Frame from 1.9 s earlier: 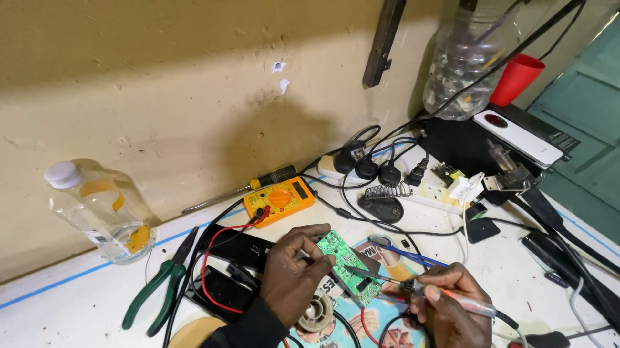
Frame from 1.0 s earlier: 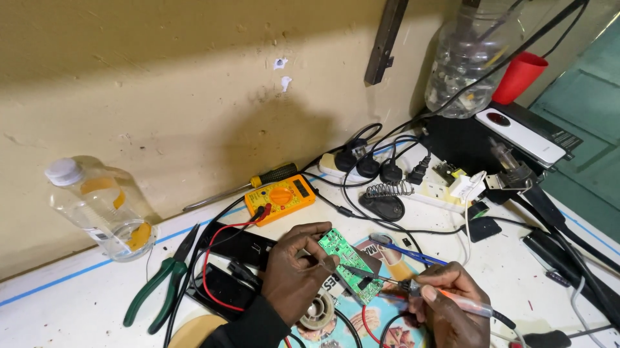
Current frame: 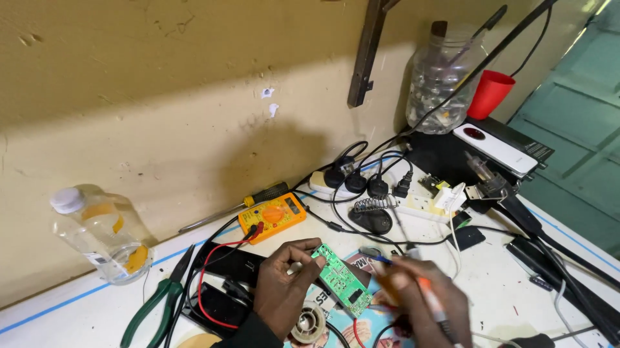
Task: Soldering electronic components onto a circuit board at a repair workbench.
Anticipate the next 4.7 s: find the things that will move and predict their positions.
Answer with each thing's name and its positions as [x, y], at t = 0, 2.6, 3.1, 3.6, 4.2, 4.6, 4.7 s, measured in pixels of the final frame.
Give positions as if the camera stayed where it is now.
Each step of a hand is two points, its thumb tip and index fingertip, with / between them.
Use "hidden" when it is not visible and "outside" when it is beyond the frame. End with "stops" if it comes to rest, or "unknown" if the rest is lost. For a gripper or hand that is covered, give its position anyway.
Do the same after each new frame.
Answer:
green circuit board with metal shield: [342, 279] [426, 293] [432, 300] [420, 285] [362, 257] stops
soldering iron with translucent handle: [426, 292] hidden hidden [409, 257] [502, 296] [472, 296] [469, 296]
left hand: [322, 258]/[313, 268] outside/[390, 263] [392, 339]/[392, 261] [382, 324]/[379, 253] [366, 277]/[338, 232] [373, 275]/[343, 236] [374, 278]/[344, 238]

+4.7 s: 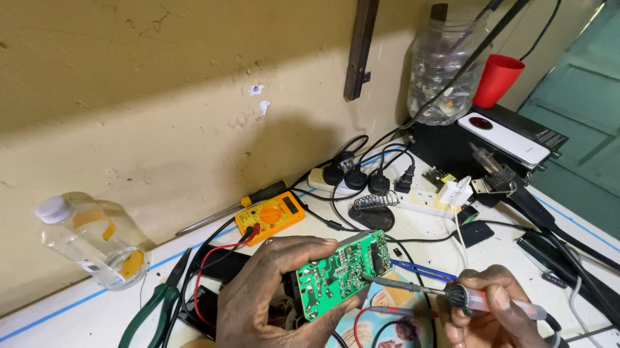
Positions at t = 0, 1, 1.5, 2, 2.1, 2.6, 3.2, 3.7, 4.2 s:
green circuit board with metal shield: [342, 274] [348, 282] [351, 287] [341, 268] [328, 264] [328, 271] [322, 271] stops
soldering iron with translucent handle: [473, 299] [473, 301] [475, 305] [481, 284] [473, 281] [452, 276] [431, 284] [407, 287] [410, 293]
spool of solder wire: [296, 328] [296, 328] [296, 328] [296, 328] [296, 328] [296, 328] [306, 297] [306, 319] hidden
left hand: [363, 286]/[330, 244] [368, 303]/[342, 250] [369, 304]/[347, 252] [355, 288]/[332, 246] [334, 276]/[319, 246] [319, 282]/[298, 266] [308, 289]/[330, 271] [356, 327]/[332, 312] [365, 332]/[371, 331]
right hand: [493, 293]/[468, 295] [489, 293]/[468, 294] [491, 296]/[469, 301] [503, 278]/[479, 276] [491, 273]/[469, 271] [464, 266]/[456, 264] [421, 277]/[399, 258] [382, 325]/[384, 273] [379, 317]/[386, 280]

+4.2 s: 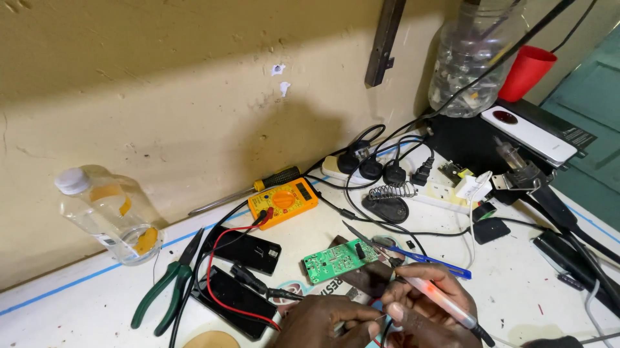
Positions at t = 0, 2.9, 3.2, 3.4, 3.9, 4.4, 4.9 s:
green circuit board with metal shield: [339, 261] [382, 275] [390, 284] [397, 294] [404, 310] [328, 235] [335, 242]
soldering iron with translucent handle: [424, 287] hidden hidden [431, 311] [397, 264] [516, 237] [473, 198]
left hand: [378, 323]/[383, 322] [341, 266]/[361, 257] [345, 268]/[372, 265] [348, 272]/[374, 271] [349, 283]/[374, 282] [300, 238]/[317, 223] [306, 242]/[324, 226]

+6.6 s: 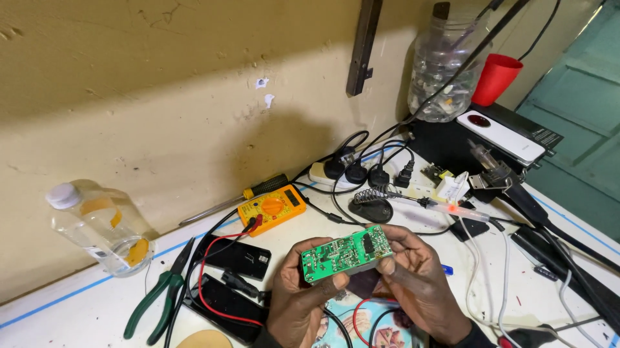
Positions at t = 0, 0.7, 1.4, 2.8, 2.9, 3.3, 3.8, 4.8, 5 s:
green circuit board with metal shield: [346, 254] [347, 260] [355, 270] [359, 274] [362, 278] [373, 283] [361, 278] [372, 310] [372, 309]
soldering iron with translucent handle: [449, 209] [500, 214] [424, 267] [427, 268] [430, 268] [439, 267] [435, 264] [420, 297] [417, 288]
left hand: [344, 277]/[328, 242] [350, 284]/[329, 246] [371, 296]/[345, 253] [370, 293]/[353, 256] [370, 297]/[356, 260] [377, 299]/[374, 282] [364, 299]/[345, 261] [346, 314]/[358, 281] [345, 298]/[356, 283]
right hand: [384, 260]/[376, 228] [505, 204]/[484, 198] [375, 296]/[394, 253] [375, 299]/[404, 258] [373, 295]/[407, 256] [377, 291]/[419, 250] [377, 296]/[411, 246] [384, 331]/[394, 298] [382, 337]/[388, 278]

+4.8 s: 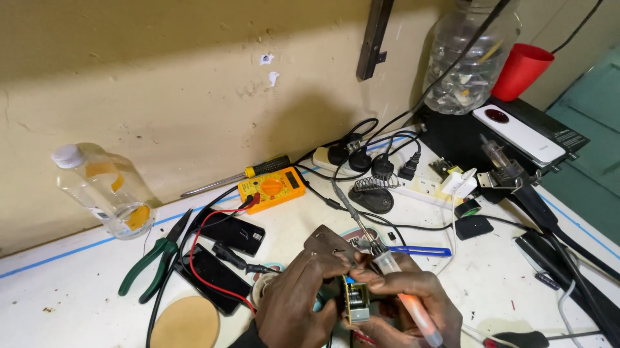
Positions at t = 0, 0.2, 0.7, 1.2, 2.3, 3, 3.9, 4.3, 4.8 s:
green circuit board with metal shield: [356, 298] [353, 296] [366, 276] [329, 256] [333, 262] [315, 249] [326, 238] stops
soldering iron with translucent handle: [402, 290] [399, 280] [418, 258] [391, 254] [392, 276] [435, 254] [455, 267] [453, 268] [446, 273]
spool of solder wire: [264, 288] [264, 288] [264, 288] [264, 288] [264, 288] [264, 288] [264, 288] [288, 287] [295, 282]
left hand: [329, 299]/[343, 268] [326, 282]/[340, 269] [346, 284]/[355, 273] [342, 265]/[309, 212] [332, 257]/[303, 253] [314, 248]/[280, 237] [292, 316]/[299, 266] [315, 277]/[321, 277] [320, 279]/[316, 280]
right hand: [364, 319]/[377, 288] [358, 324]/[373, 268] [399, 279]/[399, 249] [357, 290]/[368, 240] [365, 267]/[368, 259] [446, 255]/[424, 225] [445, 255]/[435, 251] [446, 252]/[435, 250] [432, 263]/[423, 254]

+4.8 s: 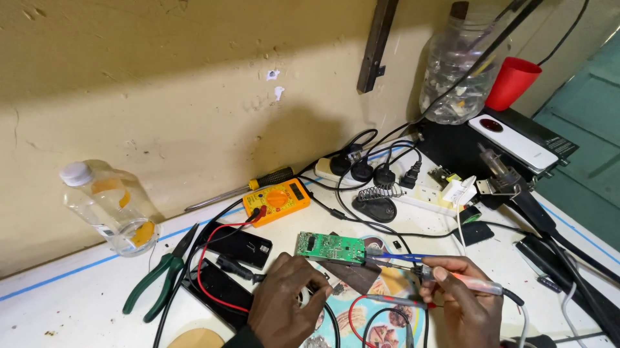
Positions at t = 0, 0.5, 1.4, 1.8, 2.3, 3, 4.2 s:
green circuit board with metal shield: [330, 247] [330, 247] [330, 247] [330, 247] [341, 244] [334, 245] [365, 264]
soldering iron with translucent handle: [451, 279] [446, 280] [446, 282] [443, 278] [452, 276] [444, 279] [430, 278]
left hand: [328, 290]/[323, 292] [319, 283]/[318, 288] [325, 286]/[320, 287] [307, 261]/[293, 237] [322, 241]/[312, 244] [309, 226]/[304, 228] [357, 251]/[333, 248]
right hand: [437, 270]/[427, 261] [432, 267]/[428, 272] [432, 270]/[429, 275] [431, 268]/[428, 273] [447, 268]/[442, 272] [439, 266]/[435, 273] [397, 267]/[409, 254]

